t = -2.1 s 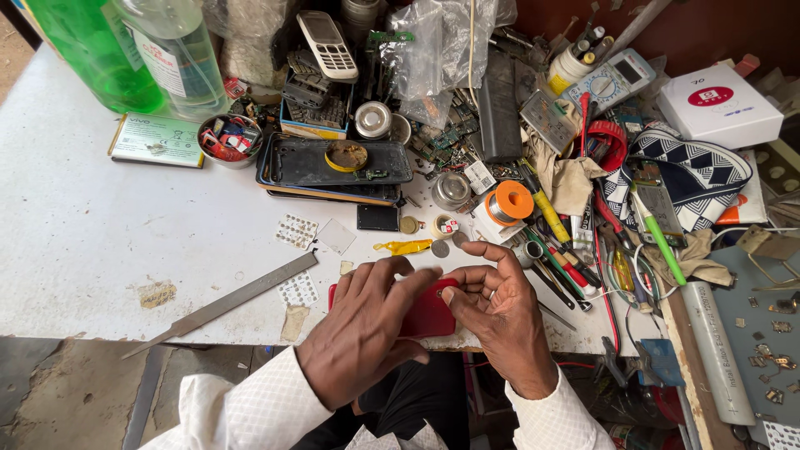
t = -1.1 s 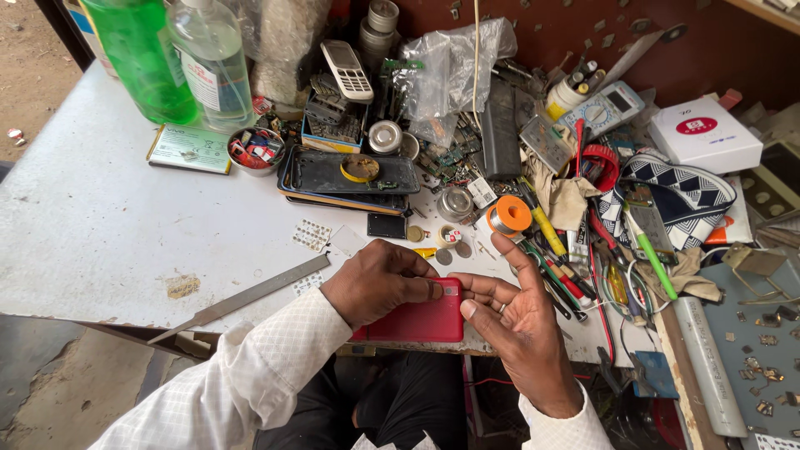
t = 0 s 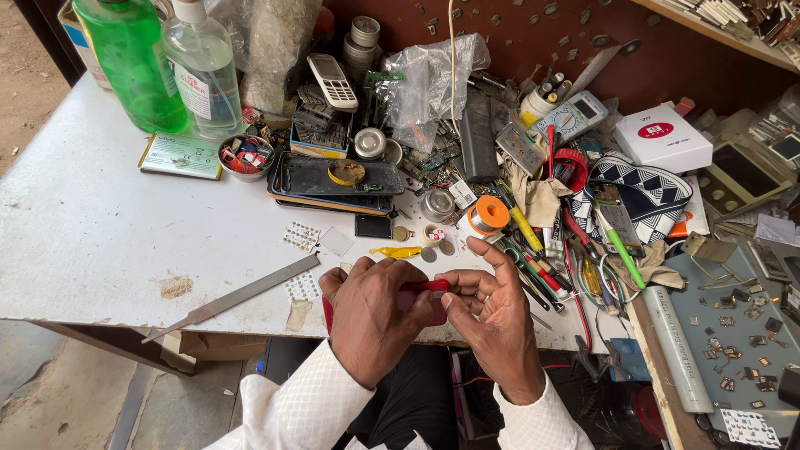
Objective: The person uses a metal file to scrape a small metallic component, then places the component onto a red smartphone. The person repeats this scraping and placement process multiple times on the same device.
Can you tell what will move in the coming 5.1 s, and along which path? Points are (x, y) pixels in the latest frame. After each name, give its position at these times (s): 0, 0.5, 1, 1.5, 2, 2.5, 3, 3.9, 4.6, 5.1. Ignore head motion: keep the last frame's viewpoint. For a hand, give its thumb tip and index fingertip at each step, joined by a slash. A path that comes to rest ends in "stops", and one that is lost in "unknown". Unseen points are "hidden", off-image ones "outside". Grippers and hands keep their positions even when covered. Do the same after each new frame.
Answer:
small metallic component: hidden hidden hidden hidden hidden (435, 288) (430, 287) (425, 295) (446, 300) (420, 291)
left hand: (428, 302)/(421, 287) (425, 298)/(420, 284) (411, 297)/(416, 279) (409, 294)/(411, 274) (419, 294)/(410, 274) (421, 296)/(412, 282) (420, 289)/(410, 283) (411, 344)/(415, 284) (411, 340)/(414, 269) (185, 337)/(108, 306)
right hand: (447, 300)/(470, 242) (445, 295)/(463, 244) (438, 291)/(463, 243) (435, 287)/(463, 239) (434, 286)/(462, 241) (446, 299)/(450, 260) (443, 297)/(442, 265) (436, 302)/(430, 291) (463, 301)/(457, 279) (402, 293)/(387, 288)

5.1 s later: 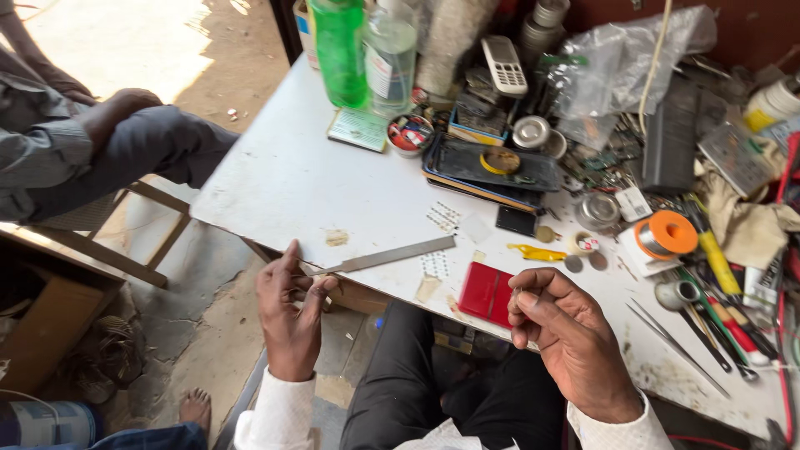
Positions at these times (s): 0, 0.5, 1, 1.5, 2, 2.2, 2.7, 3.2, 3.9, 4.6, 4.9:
flat metal file: (382, 257) (384, 259) (364, 314) (399, 324) (407, 315) stops
small metallic component: (551, 301) (522, 283) (492, 264) (460, 275) (430, 286) (428, 288) hidden hidden (431, 295) (431, 290) (430, 288)
left hand: (331, 280)/(286, 240) (331, 275)/(323, 266) (338, 336)/(328, 339) (394, 360)/(392, 366) (396, 342)/(400, 336) (407, 348)/(408, 337) (416, 350)/(414, 344) (420, 353)/(414, 340) (418, 354)/(416, 345) (425, 355)/(416, 344) (423, 349)/(418, 341)
right hand: (530, 297)/(515, 287) (461, 266)/(452, 257) (503, 270)/(492, 255) (481, 286)/(473, 276) (438, 292)/(449, 258) (433, 294)/(447, 255) (434, 301)/(451, 261) (435, 304)/(454, 269) (442, 298)/(438, 284) (434, 303)/(430, 304) (434, 294)/(432, 293)

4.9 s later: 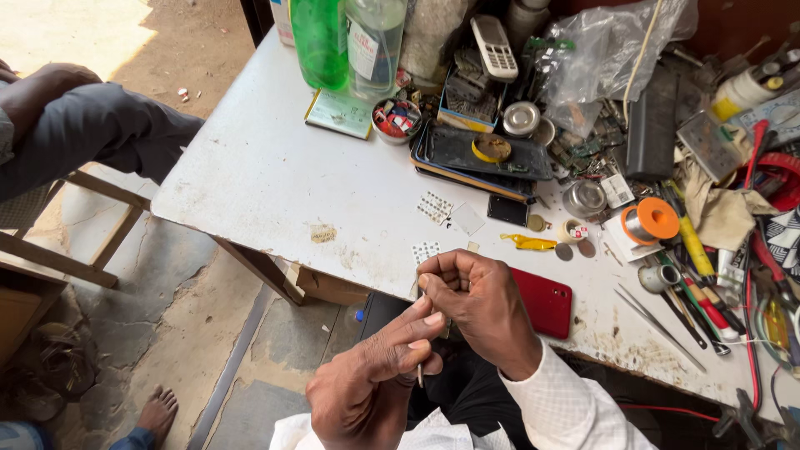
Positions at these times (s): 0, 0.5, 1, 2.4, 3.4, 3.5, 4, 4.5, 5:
small metallic component: (421, 281) (421, 278) (421, 282) (449, 281) (422, 285) (421, 284) (422, 288) hidden hidden
left hand: (425, 348)/(423, 341) (425, 350)/(422, 340) (424, 353)/(421, 340) (410, 348)/(412, 339) (403, 347)/(411, 338) (405, 349)/(412, 338) (414, 352)/(415, 341) stops
right hand: (427, 288)/(423, 286) (428, 287)/(423, 280) (433, 292)/(428, 289) (467, 275)/(452, 277) (436, 287)/(422, 278) (433, 286)/(420, 275) (433, 288)/(423, 280) (432, 304)/(426, 299) (427, 293)/(422, 292)

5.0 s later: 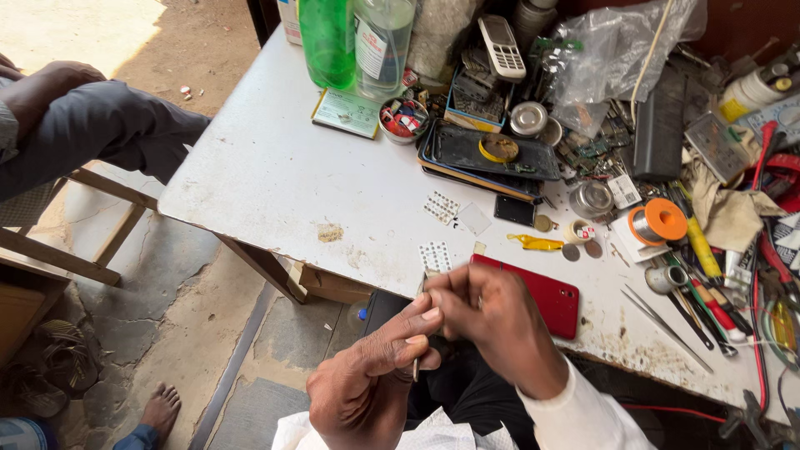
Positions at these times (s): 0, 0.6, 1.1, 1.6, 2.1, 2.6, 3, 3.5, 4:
flat metal file: (420, 318) (421, 319) (417, 320) (419, 319) (420, 320) (422, 320) (424, 321) (424, 321) (336, 209)
small metallic component: hidden hidden (425, 284) hidden hidden hidden hidden (425, 274) (477, 267)
left hand: (426, 350)/(423, 341) (432, 351)/(423, 338) (420, 349)/(415, 338) (425, 351)/(419, 340) (427, 347)/(422, 335) (431, 351)/(424, 340) (429, 353)/(425, 341) (422, 355)/(421, 346) (317, 220)/(307, 219)
right hand: (434, 293)/(428, 292) (436, 292)/(425, 287) (435, 285)/(428, 280) (436, 294)/(428, 288) (436, 296)/(426, 291) (439, 298)/(429, 291) (438, 296)/(429, 292) (431, 273)/(423, 267) (491, 277)/(472, 268)

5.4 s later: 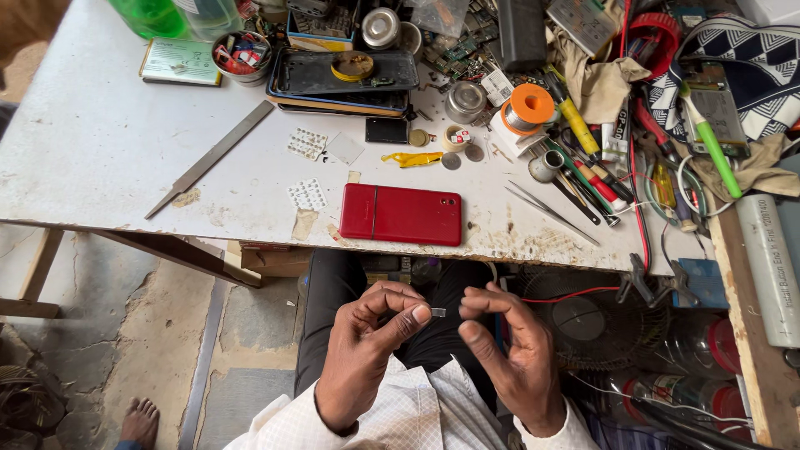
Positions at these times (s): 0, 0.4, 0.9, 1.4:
small metallic component: (438, 311) (439, 310) (452, 307) (465, 303)
left hand: (425, 312)/(426, 318) (425, 307)/(426, 313) (463, 377)/(461, 372) (449, 299)/(453, 307)
right hand: (468, 328)/(473, 294) (494, 305)/(496, 283) (511, 353)/(510, 345) (472, 323)/(484, 289)

